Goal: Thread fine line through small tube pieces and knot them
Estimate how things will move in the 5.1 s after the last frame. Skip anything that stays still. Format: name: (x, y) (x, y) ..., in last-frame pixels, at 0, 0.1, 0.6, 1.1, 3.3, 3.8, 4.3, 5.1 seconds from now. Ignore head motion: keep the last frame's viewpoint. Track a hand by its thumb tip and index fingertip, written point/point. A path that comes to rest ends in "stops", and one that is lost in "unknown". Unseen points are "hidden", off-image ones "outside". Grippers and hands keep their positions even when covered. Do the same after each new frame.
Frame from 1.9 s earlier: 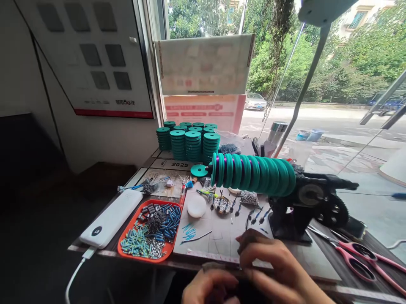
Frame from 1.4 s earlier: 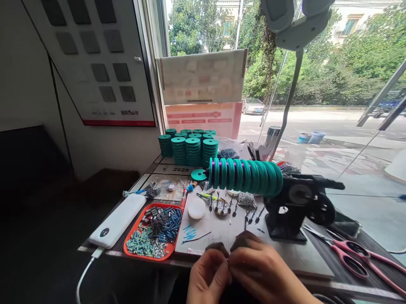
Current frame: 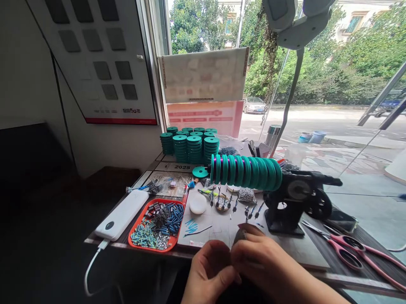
fine line with dark sinker: (230, 236) (230, 236) (229, 235) (230, 237) (241, 241) (250, 243) (234, 231) (262, 246)
small tube piece: hidden hidden hidden hidden hidden (255, 299) (232, 274) (243, 277)
left hand: (234, 272)/(228, 253) (236, 277)/(233, 258) (230, 263)/(231, 276) (234, 265)/(232, 279) unknown
right hand: (231, 264)/(240, 278) (231, 259)/(238, 273) (229, 260)/(239, 274) (230, 262)/(235, 272) (301, 247)/(297, 248) unknown

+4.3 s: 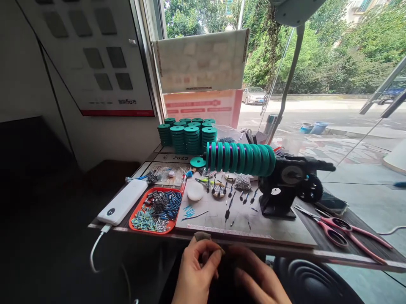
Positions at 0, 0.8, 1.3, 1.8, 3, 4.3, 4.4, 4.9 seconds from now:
fine line with dark sinker: (227, 215) (251, 226) (239, 223) (242, 226) hidden (242, 222) (244, 222) (246, 225)
small tube piece: (223, 251) (232, 253) (238, 263) (241, 266) hidden (246, 265) (246, 263) (251, 270)
left hand: (226, 250)/(223, 257) (234, 258)/(236, 260) (241, 265)/(237, 269) (242, 268)/(244, 274) (223, 245)/(234, 239) (250, 270)/(242, 264) (249, 268)/(241, 262) (255, 273)/(249, 268)
right hand: (235, 264)/(225, 246) (248, 247)/(248, 243) (240, 261)/(235, 261) unknown

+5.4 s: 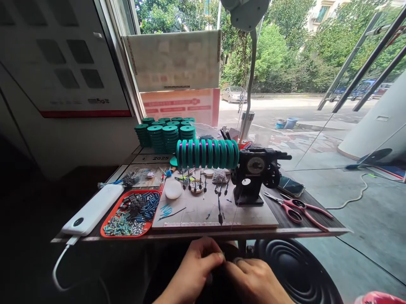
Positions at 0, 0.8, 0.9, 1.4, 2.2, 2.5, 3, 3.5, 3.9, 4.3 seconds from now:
fine line with dark sinker: (221, 218) hidden hidden hidden (216, 217) (216, 217) (220, 220) (217, 218) (215, 218) (211, 217)
small tube piece: (225, 259) hidden hidden hidden hidden hidden (224, 263) (218, 260) (214, 259) (208, 256)
left hand: (224, 257)/(221, 260) (208, 239)/(214, 244) (206, 239)/(212, 244) (204, 247)/(218, 245) (217, 253)/(215, 263) (220, 257)/(216, 262) (226, 264)/(218, 261) (216, 260)/(221, 265) (209, 255)/(212, 254) (210, 258)/(204, 257)
right hand: (234, 265)/(227, 277) (201, 234)/(206, 247) (201, 226)/(207, 242) (204, 227)/(199, 235) (221, 248)/(220, 256) (224, 246)/(221, 253) (236, 282)/(226, 276) unknown

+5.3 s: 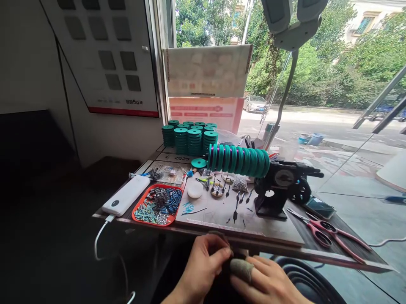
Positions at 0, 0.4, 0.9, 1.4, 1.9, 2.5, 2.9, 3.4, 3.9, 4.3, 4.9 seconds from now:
fine line with dark sinker: (235, 215) (234, 215) (233, 215) (233, 215) (234, 215) (222, 212) (227, 213) (221, 206) (226, 212) (227, 213) (231, 214)
small tube piece: (232, 252) (230, 250) (228, 247) (228, 245) (226, 245) (225, 245) (226, 245) (226, 245) (226, 245) (229, 248) (229, 249)
left hand: (231, 250)/(228, 252) (223, 247)/(232, 246) (227, 249)/(227, 251) (225, 247)/(224, 249) (222, 248)/(228, 250) (226, 248)/(220, 242) (228, 250)/(222, 244) (214, 243)/(224, 241) (225, 248)/(222, 244) (229, 253)/(224, 248) (215, 243)/(221, 238)
right hand: (240, 278)/(231, 284) (209, 224)/(210, 228) (234, 272)/(230, 282) (222, 234)/(217, 233) (220, 256)/(225, 271) (239, 268)/(224, 266) (237, 263)/(225, 262) (212, 234)/(214, 242) (244, 253)/(230, 253) (232, 256)/(226, 259) (206, 223)/(207, 225)

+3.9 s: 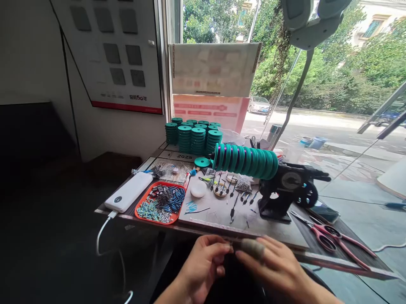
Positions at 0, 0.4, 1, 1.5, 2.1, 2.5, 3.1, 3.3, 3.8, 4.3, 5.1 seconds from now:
fine line with dark sinker: (232, 213) (233, 213) (236, 215) (239, 216) (243, 221) (243, 218) (246, 220) (245, 219) (245, 219) (244, 215) (241, 217)
small tube piece: (231, 246) (234, 249) (234, 250) (235, 251) (241, 260) (243, 258) (241, 254) (240, 252) (242, 251) (241, 250) (244, 255)
left hand: (230, 249)/(227, 244) (234, 254)/(229, 249) (220, 243)/(227, 238) (233, 253)/(228, 247) (240, 259)/(242, 269) (243, 257)/(243, 265) (236, 257)/(242, 262) (232, 254)/(240, 259) (234, 254)/(240, 251) (234, 250)/(239, 253) (241, 256)/(244, 262)
right hand: (252, 256)/(236, 255) (238, 257)/(231, 260) (211, 223)/(213, 225) (256, 274)/(236, 267) (243, 286)/(242, 293) (259, 265)/(253, 260) (243, 255)/(240, 259) (247, 258)/(242, 259) (247, 257)/(245, 256) (250, 249)/(242, 245) (249, 255)/(247, 254)

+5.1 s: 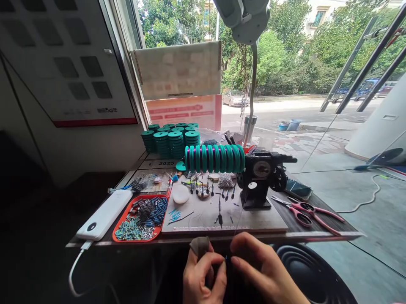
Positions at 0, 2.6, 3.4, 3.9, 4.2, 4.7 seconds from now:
small tube piece: (226, 259) (218, 246) (223, 256) (225, 257) (227, 259) (229, 261)
left hand: (223, 261)/(227, 267) (214, 247)/(217, 253) (223, 254)/(221, 263) (224, 256)/(223, 263) (225, 259)/(222, 265) (227, 261)/(224, 266)
right hand: (229, 259)/(229, 258) (225, 248)/(221, 250) (225, 259)/(226, 258) (231, 276)/(230, 278) (234, 256)/(232, 270) (231, 249)/(230, 251)

